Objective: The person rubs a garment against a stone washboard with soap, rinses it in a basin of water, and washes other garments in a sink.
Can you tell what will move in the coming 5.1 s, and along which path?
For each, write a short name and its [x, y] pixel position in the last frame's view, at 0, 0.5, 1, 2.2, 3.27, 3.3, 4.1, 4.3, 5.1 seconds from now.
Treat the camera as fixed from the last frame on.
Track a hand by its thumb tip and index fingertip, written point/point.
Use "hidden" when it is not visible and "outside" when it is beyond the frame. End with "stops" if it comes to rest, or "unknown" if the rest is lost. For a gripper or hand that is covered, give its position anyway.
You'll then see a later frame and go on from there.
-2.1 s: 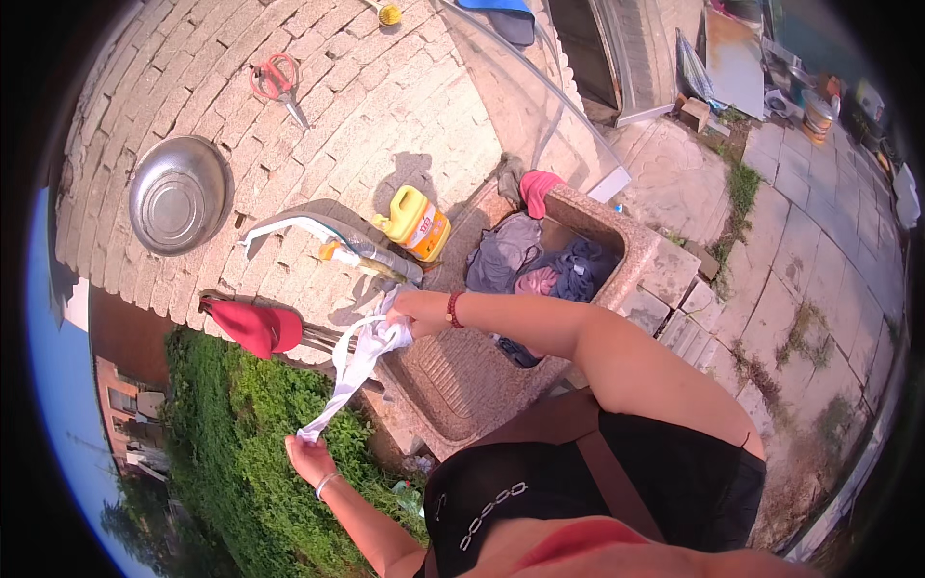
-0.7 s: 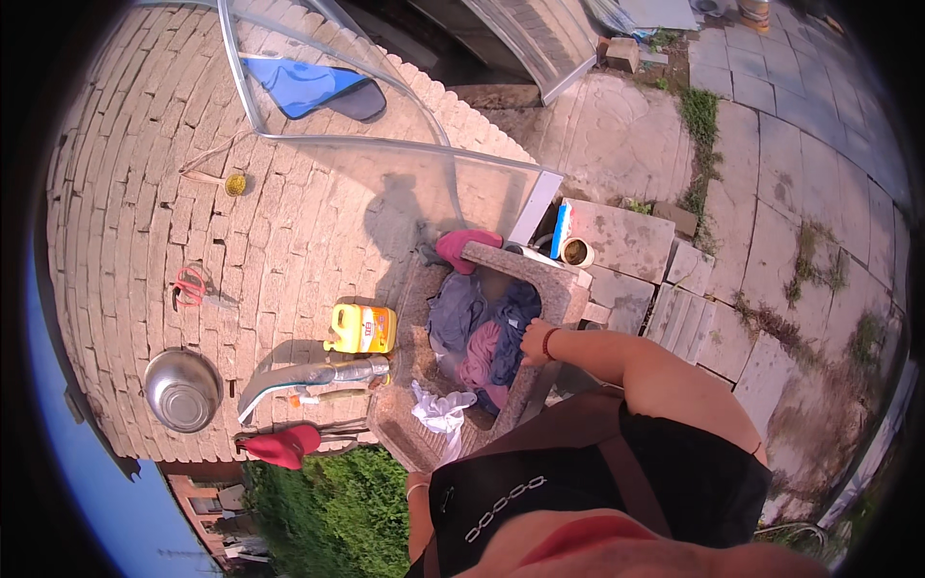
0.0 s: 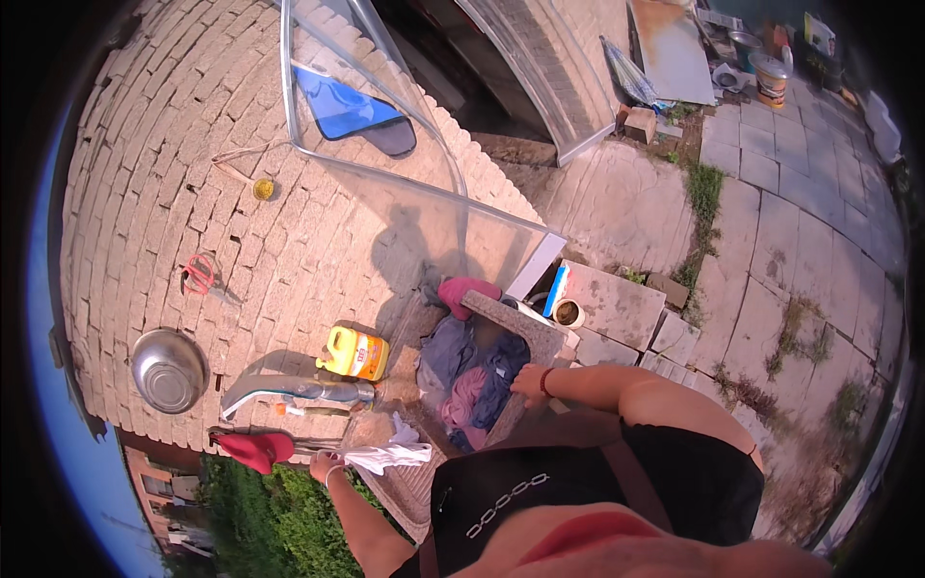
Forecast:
white garment: [390, 454] [436, 430] [428, 451] [448, 444] [438, 441] [437, 439] [419, 420] [367, 418] [425, 428]
orange soap bar: hidden hidden hidden hidden [506, 515] [508, 515] [487, 434] [474, 428] [423, 460]
left hand: [325, 452]/[324, 450] [412, 433]/[414, 434] [431, 474]/[427, 469] [464, 495]/[458, 486] [448, 479]/[447, 476] [443, 476]/[443, 472] [399, 412]/[396, 408] [343, 425]/[342, 425] [466, 476]/[461, 471]
right hand: [529, 407]/[515, 392] [552, 397]/[542, 384] [518, 395]/[520, 394] [496, 488]/[494, 477] [507, 520]/[502, 502] [507, 520]/[505, 501] [481, 429]/[477, 416] [469, 423]/[463, 413] [428, 464]/[412, 457]

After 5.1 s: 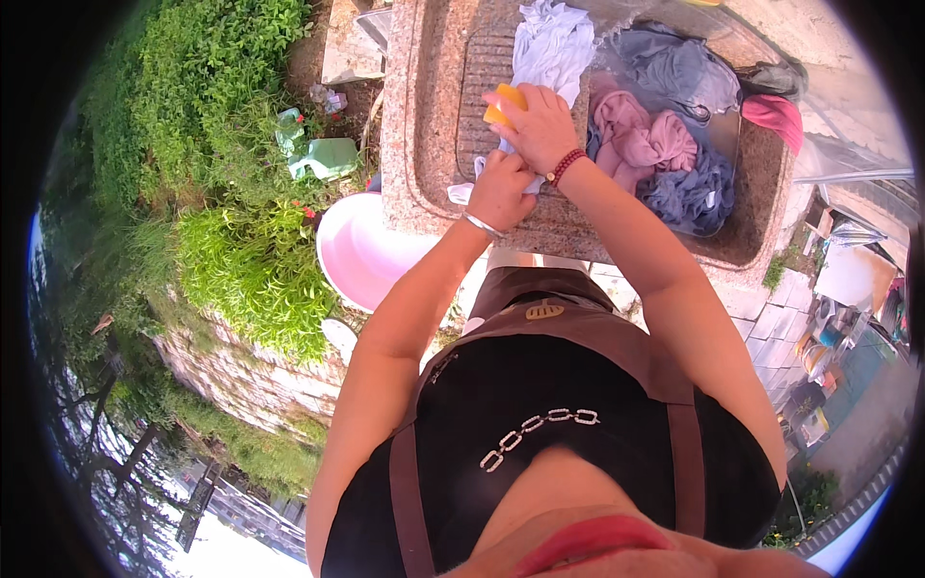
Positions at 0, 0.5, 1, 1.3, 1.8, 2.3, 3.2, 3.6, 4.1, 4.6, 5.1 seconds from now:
white garment: [549, 61] [536, 66] [527, 95] [538, 102] [534, 106] [531, 109] [524, 106] [528, 110] [523, 109] [542, 98] [519, 106]
orange soap bar: [504, 105] [516, 87] [517, 89] [551, 24] hidden hidden [588, 137] [632, 177] [630, 197] [666, 217] [605, 157]
left hand: [527, 187]/[530, 176] [517, 199]/[515, 187] [507, 203]/[501, 195] [515, 206]/[508, 199] [517, 203]/[509, 197] [516, 197]/[511, 192] [477, 115]/[498, 99] [513, 93]/[530, 93] [513, 87]/[547, 90] [540, 35]/[549, 23] [505, 188]/[494, 164]
right hand: [501, 115]/[494, 82] [511, 107]/[501, 82] [511, 106]/[500, 83] [547, 25]/[547, 11] [535, 29]/[533, 13] [534, 37]/[535, 21] [614, 108]/[577, 92] [669, 156]/[640, 130] [660, 185]/[618, 154] [700, 219]/[665, 156] [599, 157]/[611, 80]

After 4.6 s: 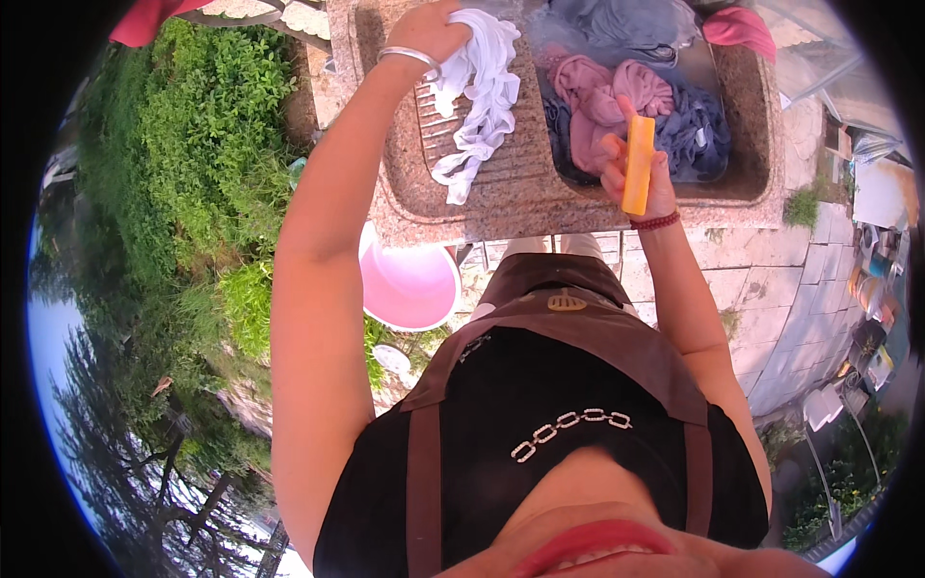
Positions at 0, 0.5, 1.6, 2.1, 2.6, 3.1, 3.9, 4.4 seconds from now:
white garment: [481, 90] [471, 105] [474, 113] [475, 113] [467, 124] [468, 87] [469, 85] [468, 99]
orange soap bar: [637, 165] [547, 123] [481, 21] [488, 17] [473, 46] [448, 136] [439, 143] [438, 158]
left hand: [458, 34]/[466, 20] [485, 184]/[467, 164] [487, 201]/[481, 188] [485, 202]/[480, 189] [485, 203]/[479, 190] [482, 204]/[476, 190] [479, 197]/[447, 179] [479, 194]/[430, 177]
right hand: [669, 154]/[621, 103] [533, 125]/[532, 49] [477, 42]/[461, 25] [485, 40]/[469, 25] [474, 61]/[455, 49] [454, 136]/[428, 131] [445, 166]/[424, 152] [447, 178]/[422, 162]

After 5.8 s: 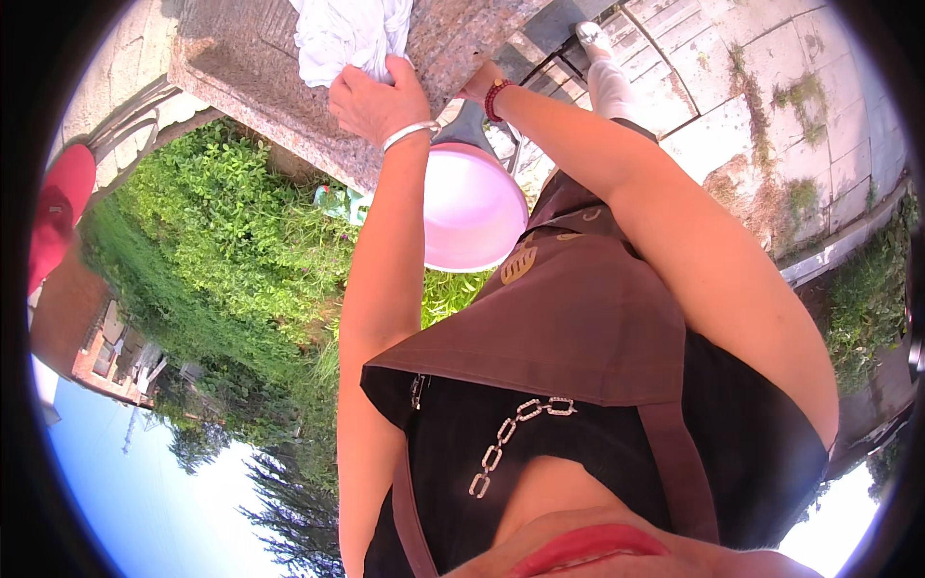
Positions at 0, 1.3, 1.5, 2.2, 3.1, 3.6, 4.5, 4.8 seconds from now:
white garment: [351, 32] outside outside outside outside outside [345, 1] outside
left hand: [394, 62]/[358, 71] [297, 58]/[281, 51] [278, 11]/[284, 24] [309, 8]/[297, 11] [320, 2]/outside outside [380, 8]/outside outside
right hand: [434, 90]/[436, 79] outside outside outside outside outside outside outside

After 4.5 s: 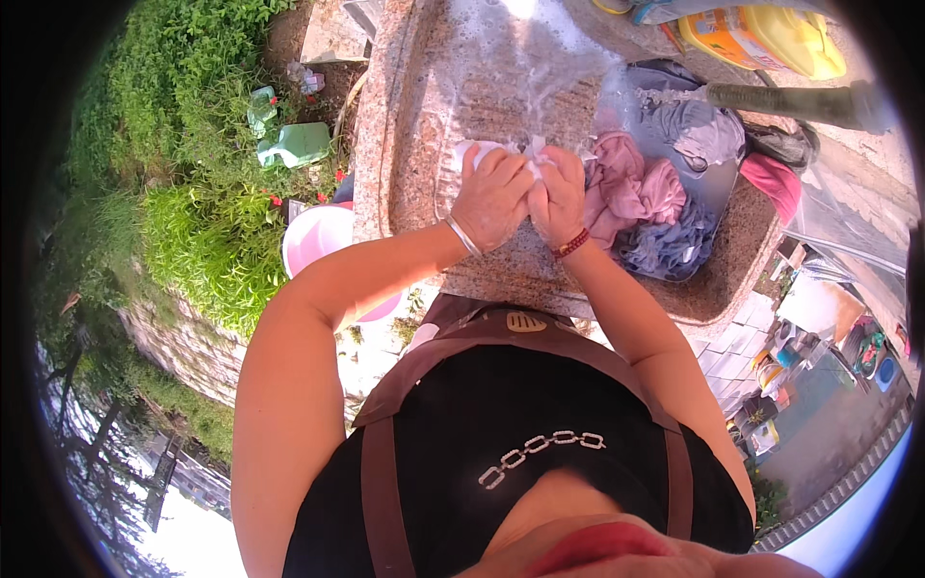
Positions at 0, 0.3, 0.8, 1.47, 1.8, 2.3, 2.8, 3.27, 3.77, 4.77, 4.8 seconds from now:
white garment: [526, 156] [545, 94] [550, 94] [556, 88] [545, 136] [537, 147] [544, 149] [547, 111] [541, 98] [561, 104] [555, 103]
left hand: [523, 194]/[530, 174] [536, 37]/[529, 16] [546, 55]/[543, 40] [546, 50]/[545, 39] [538, 145]/[533, 130] [539, 162]/[542, 151] [548, 154]/[548, 138] [546, 103]/[541, 92] [546, 63]/[539, 49] stops
right hand: [531, 179]/[536, 173] [565, 30]/[571, 34] [565, 32]/[571, 36] [561, 38]/[568, 40] [550, 124]/[554, 121] [537, 155]/[545, 148] [548, 144]/[552, 137] [554, 88]/[560, 92] [555, 59]/[564, 64] [567, 50]/[577, 55] [565, 50]/[575, 56]

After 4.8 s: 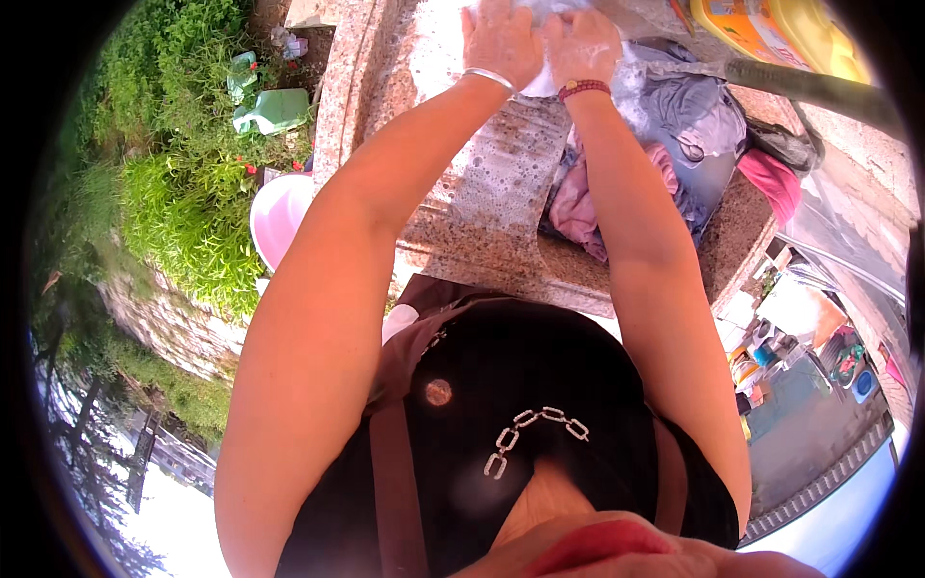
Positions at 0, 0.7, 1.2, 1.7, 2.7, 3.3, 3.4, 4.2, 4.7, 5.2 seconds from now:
white garment: [541, 72] [535, 72] [538, 53] [526, 75] [561, 94] [589, 62] [605, 65] [484, 107] [591, 90] [518, 51]
left hand: [534, 33]/[531, 21] [530, 78]/[528, 66] [538, 35]/[530, 21] [530, 44]/[521, 24] [535, 76]/[517, 82] outside/[443, 1] outside [174, 106]/[179, 76] [569, 77]/[570, 44] outside
right hand: [556, 18]/[567, 24] [548, 62]/[551, 62] [550, 13]/[561, 22] [547, 29]/[557, 37] [592, 114]/[603, 106] [754, 110]/[744, 96] [774, 125]/[764, 108] [637, 85]/[620, 65] [681, 83]/[649, 46] [585, 19]/[571, 26]

